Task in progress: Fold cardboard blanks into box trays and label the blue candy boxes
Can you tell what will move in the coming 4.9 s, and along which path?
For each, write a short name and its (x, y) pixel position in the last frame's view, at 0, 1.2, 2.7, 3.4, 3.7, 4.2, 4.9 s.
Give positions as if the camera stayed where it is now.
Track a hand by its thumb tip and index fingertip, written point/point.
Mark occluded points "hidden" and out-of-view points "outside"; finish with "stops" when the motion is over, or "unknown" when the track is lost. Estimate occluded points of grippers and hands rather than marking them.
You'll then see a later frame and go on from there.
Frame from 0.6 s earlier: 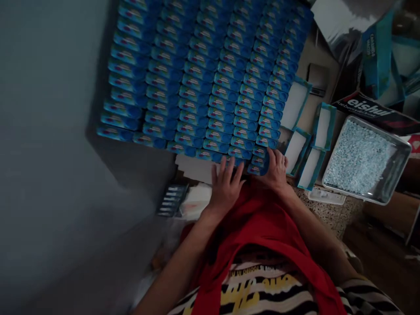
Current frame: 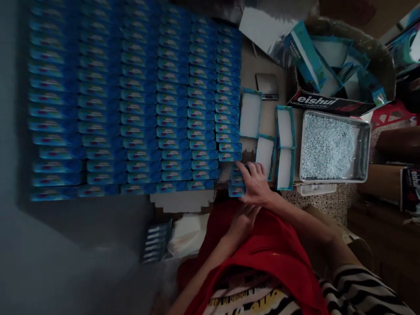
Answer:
bunch of blue candy boxes: (238, 181) (284, 116) (273, 106) (280, 106) stops
bunch of blue candy boxes: (229, 148) (229, 148) (229, 148) (226, 148) (227, 149) (228, 154) (245, 154)
left hand: (251, 215)/(261, 210) (281, 135)/(273, 142) (253, 174)/(258, 172) (206, 179)/(211, 171) (209, 186)/(215, 180) (235, 194)/(243, 188) (257, 186)/(259, 185)
right hand: (239, 193)/(237, 162) (283, 123)/(288, 97) (268, 104)/(273, 87) (227, 159)/(222, 135) (226, 162)/(220, 140) (231, 164)/(218, 146) (246, 165)/(237, 144)

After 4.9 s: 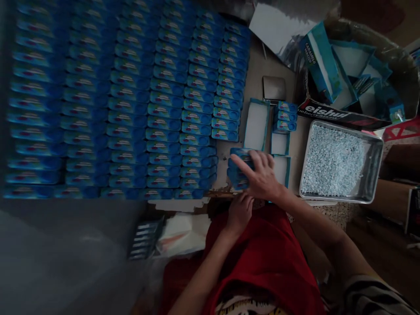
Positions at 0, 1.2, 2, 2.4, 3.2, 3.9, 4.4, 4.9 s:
teal cardboard tray: (280, 173) (280, 173) (280, 173) (280, 173) (280, 173) (280, 173) (275, 185) (276, 183)
bunch of blue candy boxes: (241, 168) (284, 144) (283, 145) (282, 142) stops
bunch of blue candy boxes: (225, 125) (225, 125) (225, 125) (225, 125) (225, 125) (222, 127) (277, 177) (280, 170)
left hand: (252, 199)/(255, 198) (270, 158)/(271, 143) (269, 157)/(271, 143) (269, 150)/(273, 134) (232, 164)/(235, 155) (256, 189)/(253, 181) (267, 184)/(269, 172) (265, 187)/(266, 173)
right hand: (241, 179)/(232, 156) (284, 154)/(278, 140) (279, 153)/(277, 135) (279, 150)/(282, 129) (229, 140)/(235, 107) (225, 137)/(209, 109) (276, 188)/(282, 167) (276, 179)/(277, 160)

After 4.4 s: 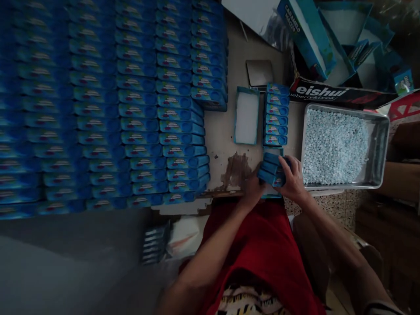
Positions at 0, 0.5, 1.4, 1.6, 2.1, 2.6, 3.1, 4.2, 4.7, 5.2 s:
teal cardboard tray: (247, 116) (247, 116) (247, 116) (247, 116) (247, 116) (247, 116) (247, 116) (247, 116) (244, 115) (235, 120)
teal cardboard tray: (272, 178) (274, 176) (276, 175) (276, 175) (276, 175) (279, 172) (275, 171) (267, 178) stops
bunch of blue candy boxes: (272, 169) (275, 161) stops
bunch of blue candy boxes: (210, 90) (210, 90) (203, 86) (202, 85) (275, 200) (282, 190) (275, 188) (273, 191) stops
bunch of blue candy boxes: (210, 55) (210, 55) (210, 55) (210, 55) (210, 55) (210, 55) (210, 55) (202, 45) (209, 52) (230, 97)
left hand: (264, 177)/(266, 164) (264, 181)/(263, 166) (245, 200)/(245, 188) (248, 202)/(249, 192) (256, 222)/(258, 201) (277, 212)/(272, 193) (271, 208)/(267, 187) (236, 148)/(231, 141) (232, 130)/(232, 117) (225, 134)/(224, 119)
right hand: (274, 181)/(277, 157) (273, 171)/(271, 151) (194, 103)/(196, 67) (186, 96)/(196, 61) (271, 216)/(266, 207) (279, 205)/(272, 199) (273, 201)/(267, 187) (210, 76)/(189, 26) (209, 65)/(197, 10) (238, 115)/(224, 77)

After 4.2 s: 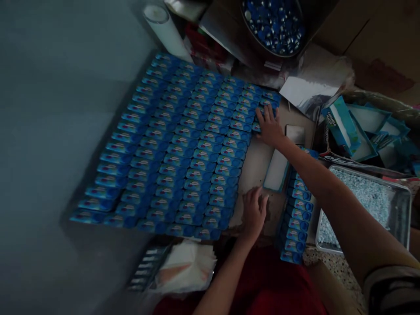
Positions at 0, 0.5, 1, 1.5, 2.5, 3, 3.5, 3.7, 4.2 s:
teal cardboard tray: (277, 169) (276, 167) (268, 169) (268, 173) (268, 173) (268, 173) (269, 174) (270, 174) (272, 176)
bunch of blue candy boxes: (261, 121) (265, 125) (270, 155) (271, 153) (275, 154) stops
bunch of blue candy boxes: (216, 219) (216, 219) (216, 219) (216, 219) (212, 223) (259, 216) (268, 180) stops
left hand: (265, 197)/(262, 188) (263, 176)/(265, 165) (256, 178)/(258, 165) (265, 199)/(261, 185) (189, 245)/(188, 231) (237, 256)/(239, 243) unknown
right hand: (259, 137)/(257, 110) (261, 132)/(265, 104) (272, 167)/(270, 141) (261, 161)/(265, 139) (210, 233)/(215, 205) (257, 226)/(259, 202) (264, 197)/(255, 185) (265, 188)/(260, 169) (266, 188)/(266, 168)

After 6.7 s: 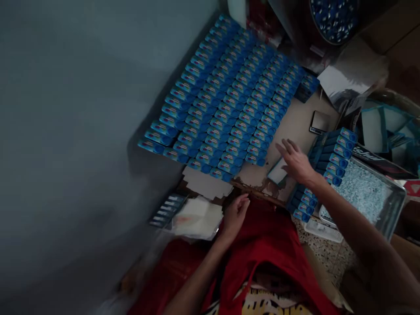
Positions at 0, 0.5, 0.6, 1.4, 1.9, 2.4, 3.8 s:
bunch of blue candy boxes: (257, 152) (255, 156) (255, 156) (288, 158) (286, 153) (291, 154) (291, 154)
bunch of blue candy boxes: (265, 132) (265, 132) (265, 132) (265, 132) (265, 132) (263, 134) (280, 176)
left hand: (247, 201)/(248, 197) (239, 209)/(243, 201) (244, 206)/(247, 200) (271, 166)/(275, 157) (273, 168)/(274, 159) (258, 189)/(257, 178) (274, 187)/(272, 172)
right hand: (281, 163)/(277, 145) (247, 166)/(250, 146) (248, 165)/(248, 145) (284, 165)/(297, 147) (283, 169)/(285, 141) (258, 145)/(262, 125) (273, 182)/(273, 165)

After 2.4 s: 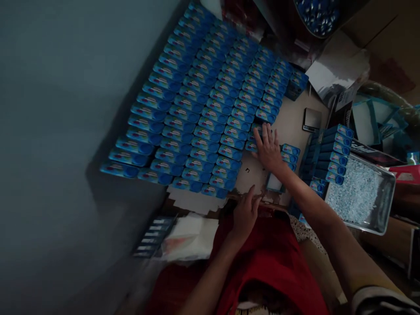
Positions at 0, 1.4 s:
bunch of blue candy boxes: (257, 139) (280, 181)
left hand: (260, 199)/(256, 187) (276, 194)/(272, 178)
right hand: (253, 152)/(255, 129) (274, 189)/(272, 171)

